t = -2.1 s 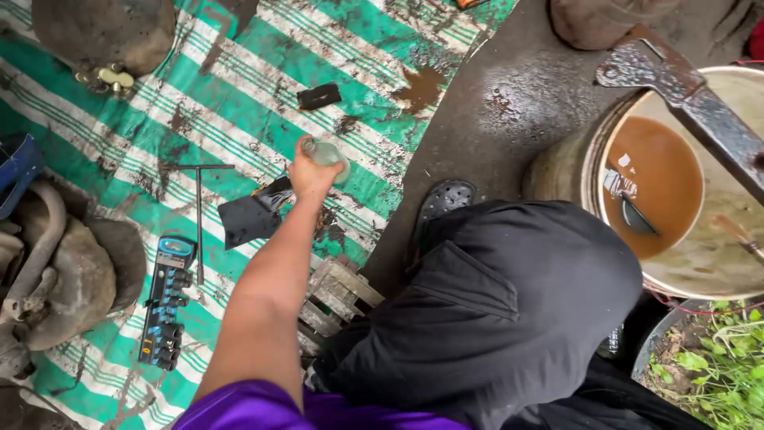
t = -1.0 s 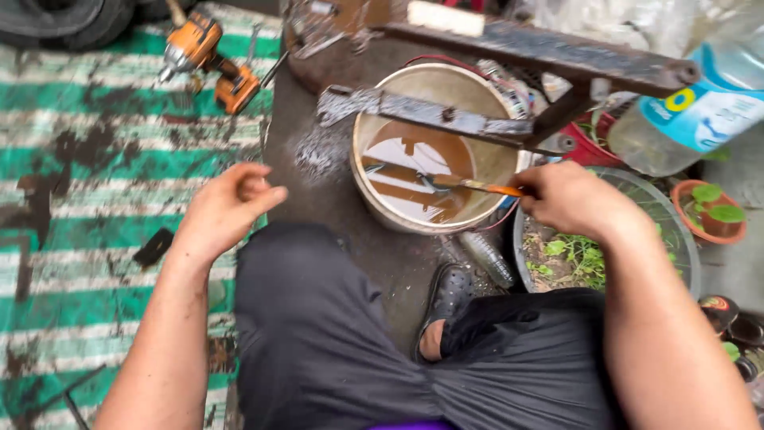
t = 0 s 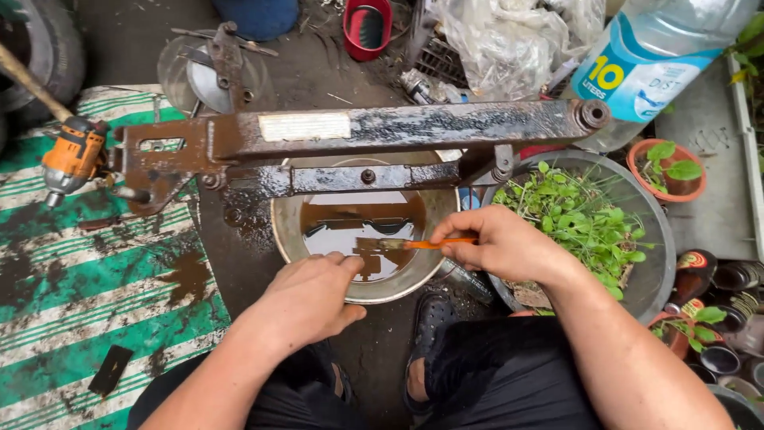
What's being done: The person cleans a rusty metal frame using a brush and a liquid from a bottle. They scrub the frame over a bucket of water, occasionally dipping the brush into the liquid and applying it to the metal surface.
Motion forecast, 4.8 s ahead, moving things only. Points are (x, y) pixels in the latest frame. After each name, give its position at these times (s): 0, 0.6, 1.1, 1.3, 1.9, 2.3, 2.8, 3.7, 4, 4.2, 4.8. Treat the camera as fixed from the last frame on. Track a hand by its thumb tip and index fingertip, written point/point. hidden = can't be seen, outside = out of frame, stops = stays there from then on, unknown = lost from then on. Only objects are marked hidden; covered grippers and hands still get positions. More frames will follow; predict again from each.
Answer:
orange-handled paintbrush: (418, 245) (448, 230) (435, 230) (430, 237) (426, 241) (708, 87) (659, 87) (651, 86) (646, 87) (625, 90) (578, 100)
left hand: (359, 312)/(356, 267) (359, 306)/(355, 266) (353, 306)/(347, 268) (357, 311)/(349, 273) (358, 303)/(354, 269) (198, 163)/(170, 151) (185, 166)/(106, 139) (174, 166)/(89, 142) (179, 167)/(90, 145) (182, 169)/(89, 146) (188, 170)/(94, 148)
right hand: (449, 250)/(436, 249) (438, 242)/(429, 236) (441, 236)/(428, 229) (435, 245)/(421, 237) (434, 239)/(421, 237) outside (727, 66)/(705, 68) (706, 58)/(699, 59) (706, 61)/(697, 59) (661, 60)/(647, 66) (624, 63)/(591, 77)

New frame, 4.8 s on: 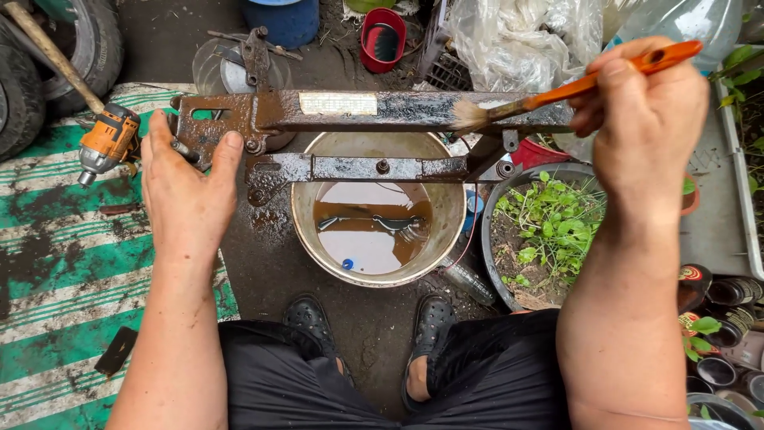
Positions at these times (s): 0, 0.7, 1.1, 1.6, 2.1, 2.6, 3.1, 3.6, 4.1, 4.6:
orange-handled paintbrush: (578, 87) (586, 80) (586, 79) (540, 92) (535, 86) (541, 80) (486, 91) (464, 86) (497, 84) (545, 71)
left hand: (232, 138)/(153, 114) (234, 140)/(156, 111) (237, 142)/(157, 113) (237, 139)/(157, 111) (239, 142)/(159, 109) (238, 142)/(160, 106) (241, 144)/(164, 106) stops
right hand: (616, 54)/(589, 67) (616, 51)/(599, 61) (620, 48)/(600, 62) (572, 63)/(555, 72) (565, 55)/(551, 69) (572, 43)/(557, 58) (513, 58)/(502, 74) (485, 53)/(478, 65) (528, 47)/(510, 63) (592, 36)/(585, 44)

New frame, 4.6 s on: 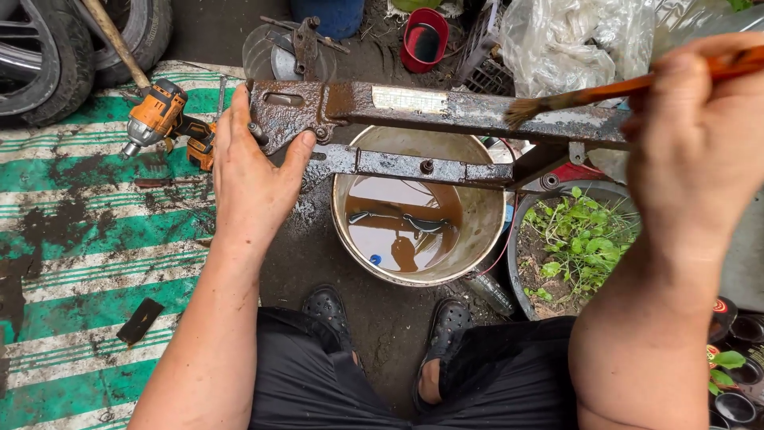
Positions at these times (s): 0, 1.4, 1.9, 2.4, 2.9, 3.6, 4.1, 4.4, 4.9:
orange-handled paintbrush: (633, 86) (601, 87) (615, 97) (586, 103) (599, 99) (658, 102) (617, 91) (602, 89) (697, 109)
right hand: (693, 55)/(681, 63) (637, 55)/(614, 70) (653, 69)/(630, 80) (621, 79)/(601, 88) (654, 68)/(646, 72) (731, 73)/(713, 83) (656, 67)/(632, 73) (638, 64)/(618, 73) (761, 87)/(748, 85)

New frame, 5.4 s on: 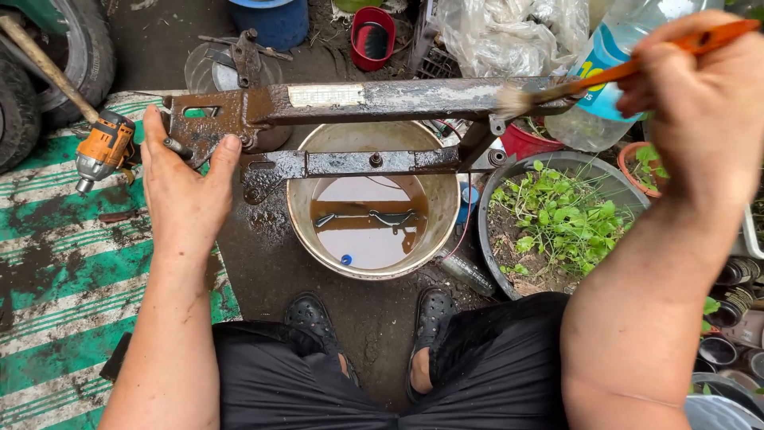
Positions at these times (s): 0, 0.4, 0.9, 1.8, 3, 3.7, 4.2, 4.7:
orange-handled paintbrush: (623, 69) (650, 80) (628, 93) (563, 198) (429, 240) (429, 242) (433, 235) (434, 198)
left hand: (230, 141)/(148, 109) (225, 137)/(138, 107) (222, 133)/(143, 106) (227, 120)/(105, 92) (365, 267)/(357, 231) (360, 259)/(349, 228) (50, 412)/(22, 409) (189, 405)/outside
right hand: (651, 49)/(637, 46) (681, 68)/(673, 61) (656, 100)/(640, 80) (560, 209)/(549, 211) (427, 249)/(427, 250) (427, 251)/(427, 251) (435, 243)/(432, 238) (466, 187)/(459, 184)

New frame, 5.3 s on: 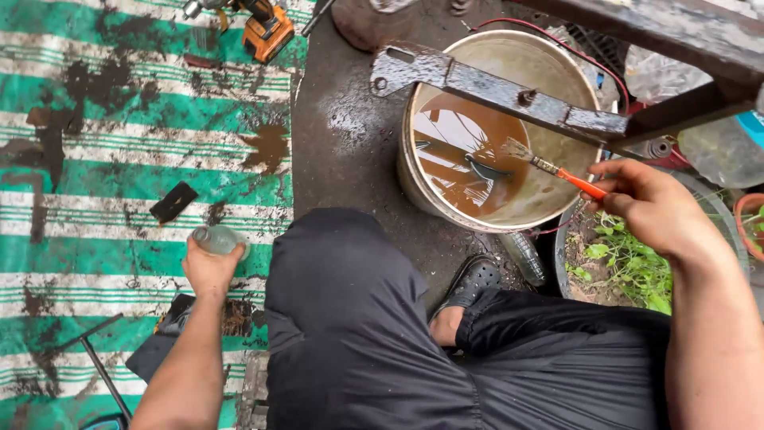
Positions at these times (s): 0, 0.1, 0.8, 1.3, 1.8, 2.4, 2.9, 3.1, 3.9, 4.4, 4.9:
small clear plastic bottle of greenish liquid: (220, 241) (231, 215) (430, 106) (447, 78) (452, 65) (446, 60) (449, 59) (447, 59) (470, 72) (426, 71) (397, 79)
orange-handled paintbrush: (571, 179) (563, 179) (542, 137) (550, 124) (551, 118) (549, 117) (551, 117) (548, 117) (552, 116) (553, 100) (549, 106)
left hand: (244, 244)/(204, 230) (254, 224)/(216, 190) (416, 131)/(429, 85) (430, 113)/(448, 61) (436, 95)/(451, 53) (436, 92)/(452, 51) (439, 89)/(455, 49) (438, 85)/(453, 50) (451, 97)/(461, 46) (429, 115)/(425, 38) (393, 119)/(408, 57)
right hand: (609, 197)/(590, 177) (611, 198)/(582, 177) (572, 154)/(556, 147) (573, 141)/(558, 134) (576, 136)/(557, 129) (575, 136)/(555, 131) (578, 138)/(555, 133) (577, 139)/(555, 134) (578, 133)/(562, 125) (582, 122)/(566, 110) (590, 125)/(568, 107)

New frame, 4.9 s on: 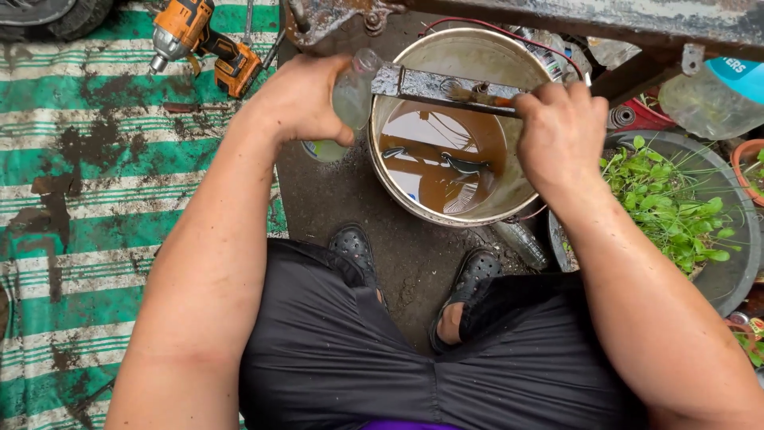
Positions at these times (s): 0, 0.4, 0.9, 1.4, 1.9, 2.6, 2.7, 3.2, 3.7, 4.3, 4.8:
small clear plastic bottle of greenish liquid: (344, 105) (337, 106) (337, 105) (327, 107) (306, 109) (294, 110) (297, 109) (298, 113) (300, 113) (309, 115) (317, 113)
orange-handled paintbrush: (501, 102) (508, 99) (502, 113) (483, 100) (458, 113) (482, 98) (478, 98) (465, 93) (495, 99) (505, 109) (507, 103)
left hand: (348, 143)/(353, 81) (340, 142)/(346, 80) (340, 141)/(346, 83) (331, 142)/(339, 83) (311, 140)/(309, 87) (301, 141)/(303, 89) (301, 143)/(303, 90) (302, 143)/(301, 96) (304, 147)/(307, 96) (310, 148)/(311, 96) (318, 147)/(316, 96)
right hand: (544, 113)/(521, 99) (550, 113)/(524, 94) (532, 130)/(522, 124) (512, 126)/(501, 102) (484, 143)/(474, 109) (513, 126)/(497, 99) (507, 124)/(489, 95) (495, 125)/(478, 93) (535, 120)/(509, 99) (545, 123)/(517, 106) (546, 122)/(519, 99)

